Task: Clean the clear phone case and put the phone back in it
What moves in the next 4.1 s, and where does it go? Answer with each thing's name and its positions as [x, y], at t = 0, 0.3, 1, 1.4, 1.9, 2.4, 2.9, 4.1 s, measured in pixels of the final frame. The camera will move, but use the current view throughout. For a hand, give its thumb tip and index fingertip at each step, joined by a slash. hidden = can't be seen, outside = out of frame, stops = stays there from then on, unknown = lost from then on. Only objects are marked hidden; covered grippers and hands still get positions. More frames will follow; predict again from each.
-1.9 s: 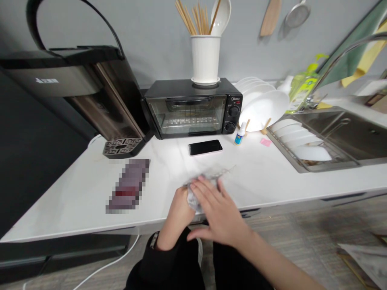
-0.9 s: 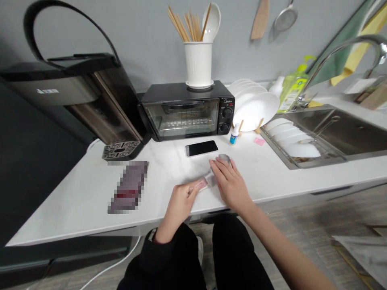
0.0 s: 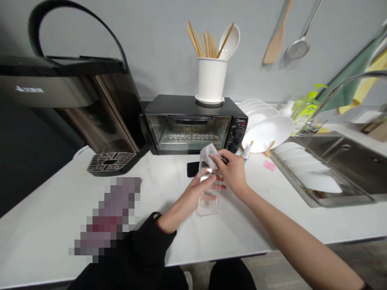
clear phone case: [209, 185] [206, 195] [208, 195] [209, 192] [208, 191] [200, 162] [201, 169] [200, 176]
gray cleaning cloth: [210, 155] [209, 167] [212, 170] [215, 171] [211, 168] [218, 156] [216, 170] [209, 179]
left hand: [214, 172]/[215, 175] [198, 164]/[216, 182] [201, 165]/[215, 183] [203, 166]/[214, 181] [203, 166]/[215, 181] [185, 160]/[205, 158] [199, 167]/[198, 166] [199, 175]/[194, 168]
right hand: [213, 156]/[212, 161] [208, 163]/[211, 169] [208, 163]/[218, 172] [208, 161]/[222, 171] [208, 163]/[217, 172] [216, 151]/[220, 161] [213, 159]/[209, 160] [206, 168]/[212, 177]

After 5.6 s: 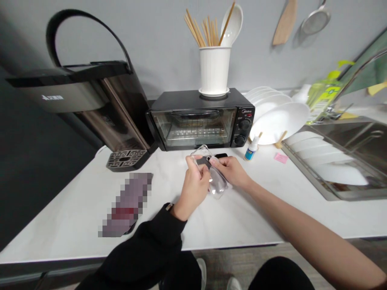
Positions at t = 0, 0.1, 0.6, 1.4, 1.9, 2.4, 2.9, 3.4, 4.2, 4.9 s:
clear phone case: [209, 171] [207, 171] [210, 172] [203, 166] [211, 171] [216, 177] [222, 189] [230, 204] [228, 204] [224, 204]
gray cleaning cloth: [218, 177] [215, 173] [216, 169] [215, 177] [218, 169] [222, 158] [230, 185] [240, 200] [212, 217] [239, 199]
left hand: [207, 167]/[202, 160] [209, 168]/[204, 161] [209, 171]/[204, 162] [202, 164]/[195, 156] [211, 167]/[203, 153] [216, 168]/[208, 150] [209, 196]/[208, 185] [215, 217]/[227, 212] [215, 228]/[205, 184] [217, 229]/[202, 183]
right hand: [209, 160]/[219, 172] [210, 160]/[216, 169] [215, 157]/[210, 160] [209, 163]/[214, 172] [213, 159]/[210, 159] [219, 152]/[215, 149] [238, 177]/[232, 182] [236, 198]/[238, 181] [210, 248]/[207, 209] [211, 248]/[215, 202]

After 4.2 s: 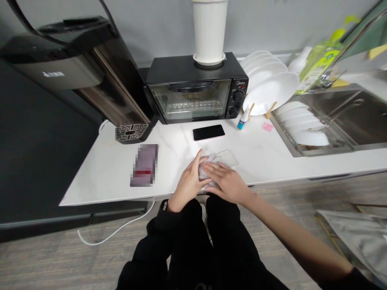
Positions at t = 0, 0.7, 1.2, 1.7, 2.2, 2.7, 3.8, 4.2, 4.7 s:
gray cleaning cloth: [207, 172] [227, 159] [212, 172] [248, 158] [229, 155] [226, 161] [215, 172] [211, 174] [247, 163]
left hand: [210, 179]/[202, 150] [211, 179]/[199, 149] [209, 178]/[202, 153] [209, 163]/[208, 157] [216, 175]/[213, 156] [215, 175]/[208, 150] [215, 177]/[206, 148] [215, 177]/[207, 149] [200, 166]/[210, 151]
right hand: [207, 189]/[204, 167] [207, 188]/[210, 163] [217, 186]/[213, 168] [256, 154]/[249, 150] [217, 177]/[218, 158] [212, 181]/[216, 160] [211, 182]/[214, 164] [221, 175]/[223, 159] [252, 163]/[244, 157]

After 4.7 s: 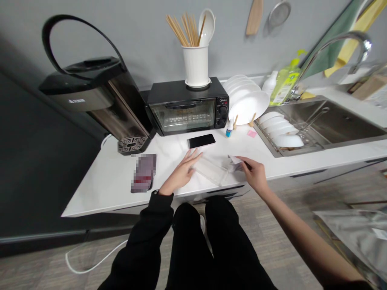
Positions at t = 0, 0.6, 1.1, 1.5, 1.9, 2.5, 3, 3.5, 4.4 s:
clear phone case: [210, 168] [217, 177] [215, 175] [207, 178] [206, 179] [205, 178] [207, 176] [205, 174] [208, 171]
gray cleaning cloth: [235, 164] [236, 154] [216, 174] [204, 176] [219, 180] [198, 176] [201, 173] stops
left hand: [195, 170]/[203, 156] [213, 184]/[205, 163] [210, 185]/[201, 160] [205, 188]/[204, 157] [205, 188]/[203, 155] [206, 186]/[204, 157] stops
right hand: [239, 163]/[233, 160] [236, 162]/[230, 155] [210, 188]/[206, 178] [210, 197]/[202, 185] [221, 199]/[210, 190] [206, 202]/[196, 181] [206, 196]/[196, 178] stops

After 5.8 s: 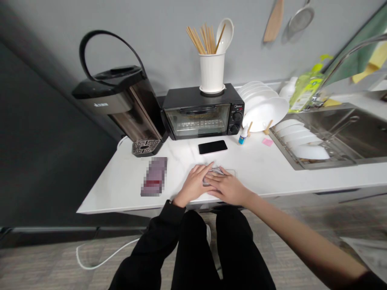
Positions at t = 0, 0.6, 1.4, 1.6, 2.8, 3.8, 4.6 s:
clear phone case: [220, 176] [224, 177] [222, 172] [222, 172] [232, 171] hidden hidden
gray cleaning cloth: [210, 176] [225, 178] [250, 163] [247, 165] hidden [242, 170] [245, 158]
lilac smartphone with black screen: [213, 147] [213, 147] [213, 147] [213, 147] [222, 161] [223, 173] [223, 173]
left hand: [219, 189]/[216, 162] [218, 187]/[215, 164] [218, 165]/[214, 147] [215, 153]/[212, 141] [222, 166]/[221, 157] [219, 168]/[222, 167] [219, 185]/[217, 168]
right hand: [211, 198]/[205, 183] [226, 183]/[220, 177] [254, 162]/[248, 159] [251, 163]/[245, 161] [218, 181]/[215, 170] [232, 159]/[230, 162] [244, 162]/[241, 155]

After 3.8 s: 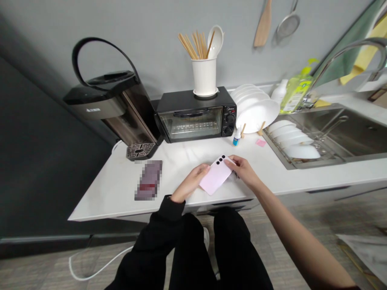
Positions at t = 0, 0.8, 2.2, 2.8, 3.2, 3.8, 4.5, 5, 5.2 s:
gray cleaning cloth: [236, 172] [238, 159] [223, 166] [207, 173] [207, 174] [228, 170] [221, 174] [223, 165] [210, 177]
left hand: [212, 170]/[216, 169] [214, 186]/[212, 170] [214, 185]/[202, 159] [208, 182]/[202, 160] stops
right hand: [225, 161]/[224, 164] [238, 164]/[234, 156] [216, 184]/[215, 169] [205, 195]/[203, 176] [206, 193]/[204, 175] [214, 186]/[212, 172] [215, 188]/[210, 175] [213, 188]/[211, 173] [211, 192]/[206, 179]

